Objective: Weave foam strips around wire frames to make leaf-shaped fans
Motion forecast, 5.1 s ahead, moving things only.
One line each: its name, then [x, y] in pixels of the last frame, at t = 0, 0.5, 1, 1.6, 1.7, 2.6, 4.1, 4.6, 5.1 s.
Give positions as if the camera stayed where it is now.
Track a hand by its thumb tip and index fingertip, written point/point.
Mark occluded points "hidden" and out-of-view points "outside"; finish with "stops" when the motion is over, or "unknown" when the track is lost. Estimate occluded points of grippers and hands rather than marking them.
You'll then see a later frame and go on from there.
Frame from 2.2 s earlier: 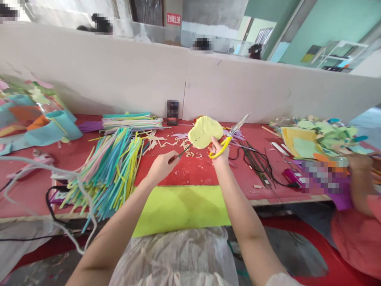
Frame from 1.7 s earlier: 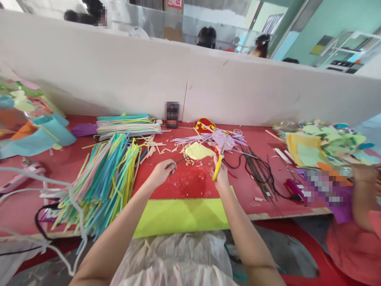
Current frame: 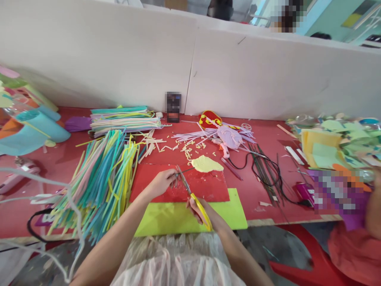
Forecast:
left hand: [176, 177]/[178, 181] [177, 178]/[177, 183] [178, 179]/[178, 184] [178, 181]/[177, 187] [178, 181]/[177, 188] [179, 182]/[179, 188] [185, 169]/[186, 179] stops
right hand: [190, 198]/[191, 208] [190, 199]/[191, 210] [193, 199]/[190, 210] [192, 201]/[185, 213] [192, 201]/[185, 213] [187, 200]/[189, 214] [184, 205]/[190, 218] [185, 208]/[189, 213] unknown

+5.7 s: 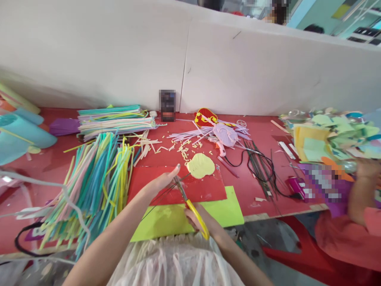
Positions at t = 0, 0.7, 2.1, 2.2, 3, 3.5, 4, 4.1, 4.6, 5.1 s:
yellow and cream woven leaf fan with wire stem: [200, 166] [199, 166] [193, 160] [193, 160] [191, 161] [192, 161] [191, 159] [191, 160] [191, 157] [209, 143]
scissors with yellow and red handles: [186, 199] [189, 199] [199, 202] [198, 201] [184, 199] [183, 195] [181, 195] [181, 195] [184, 193] [204, 193]
left hand: [179, 168]/[180, 180] [169, 187]/[173, 179] [170, 183]/[167, 188] [169, 184]/[167, 189] [169, 187]/[164, 193] [166, 183]/[166, 188] [165, 181]/[166, 188] [165, 178]/[164, 179] [167, 171]/[168, 176] [182, 150]/[181, 157]
right hand: [182, 210]/[187, 218] [189, 204]/[186, 218] [204, 203]/[196, 219] [201, 203]/[196, 219] [185, 198]/[180, 216] [184, 198]/[180, 213] [180, 199]/[179, 214] [180, 198]/[180, 215] [187, 194]/[182, 212] [210, 197]/[202, 215]

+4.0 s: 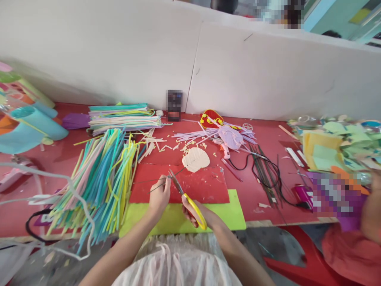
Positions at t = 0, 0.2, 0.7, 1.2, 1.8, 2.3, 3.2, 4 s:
yellow and cream woven leaf fan with wire stem: [195, 160] [195, 160] [196, 157] [214, 143] [208, 165] stops
scissors with yellow and red handles: [184, 195] [184, 194] [187, 192] [207, 194] [195, 198] [189, 192] stops
left hand: [169, 179]/[170, 186] [169, 176]/[167, 178] [171, 169]/[172, 174] [188, 150]/[186, 156] [176, 167]/[176, 172] [175, 172]/[175, 178] [178, 175]/[179, 177] [176, 177]/[177, 176]
right hand: [183, 198]/[181, 213] [182, 197]/[182, 214] [190, 194]/[183, 211] [213, 197]/[204, 216] [199, 199]/[190, 216] [192, 192]/[183, 208] stops

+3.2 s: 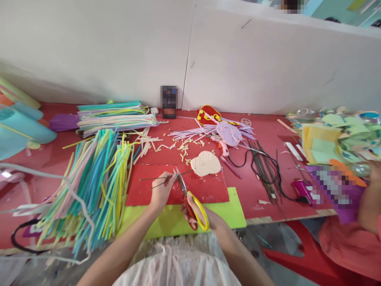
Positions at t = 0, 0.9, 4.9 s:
left hand: [175, 176]/[176, 179] [172, 179]/[174, 177] [183, 201]/[184, 202]

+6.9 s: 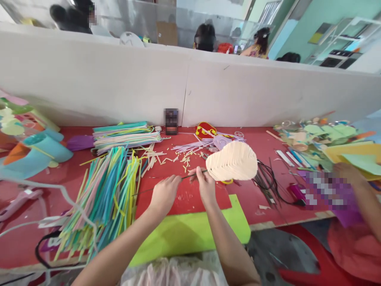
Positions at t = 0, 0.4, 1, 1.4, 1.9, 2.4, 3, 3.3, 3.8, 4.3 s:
yellow and cream woven leaf fan with wire stem: [232, 162] [245, 159] [247, 153] [241, 146] [228, 143] [234, 148] [225, 168] [221, 172] [220, 203] [220, 200]
left hand: [178, 184]/[180, 182] [186, 186]/[191, 186] [193, 183]/[195, 189] [194, 179]/[197, 185] [198, 186]/[200, 192] [196, 182]/[197, 178] [186, 182]/[189, 187] [185, 185]/[188, 188] [186, 185]/[190, 188] [187, 187]/[185, 192]
right hand: [199, 168]/[193, 173] [210, 172]/[201, 177] [208, 168]/[202, 176] [209, 164]/[204, 173] [210, 165]/[206, 176] [209, 161]/[204, 171] [204, 175]/[199, 185] [199, 181]/[198, 181] [192, 189]/[193, 190] [190, 191]/[193, 191]

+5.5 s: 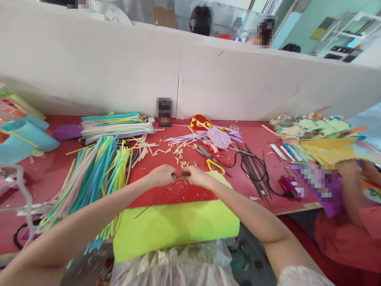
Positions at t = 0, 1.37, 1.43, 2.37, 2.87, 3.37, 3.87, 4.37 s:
yellow and cream woven leaf fan with wire stem: [220, 180] [223, 167] [228, 167] [245, 184] [258, 205] [233, 190] [242, 220] [213, 206]
left hand: [173, 177]/[174, 181] [175, 154]/[174, 155] [175, 156]/[174, 157] [181, 174]/[184, 184] [196, 194]/[195, 208] [203, 192]/[206, 205] [206, 191]/[203, 174] [198, 173]/[202, 167]
right hand: [182, 178]/[182, 180] [183, 153]/[179, 154] [183, 155]/[180, 156] [201, 171]/[192, 168] [211, 191]/[201, 185] [206, 186]/[200, 182] [213, 181]/[205, 179] [202, 167]/[193, 167]

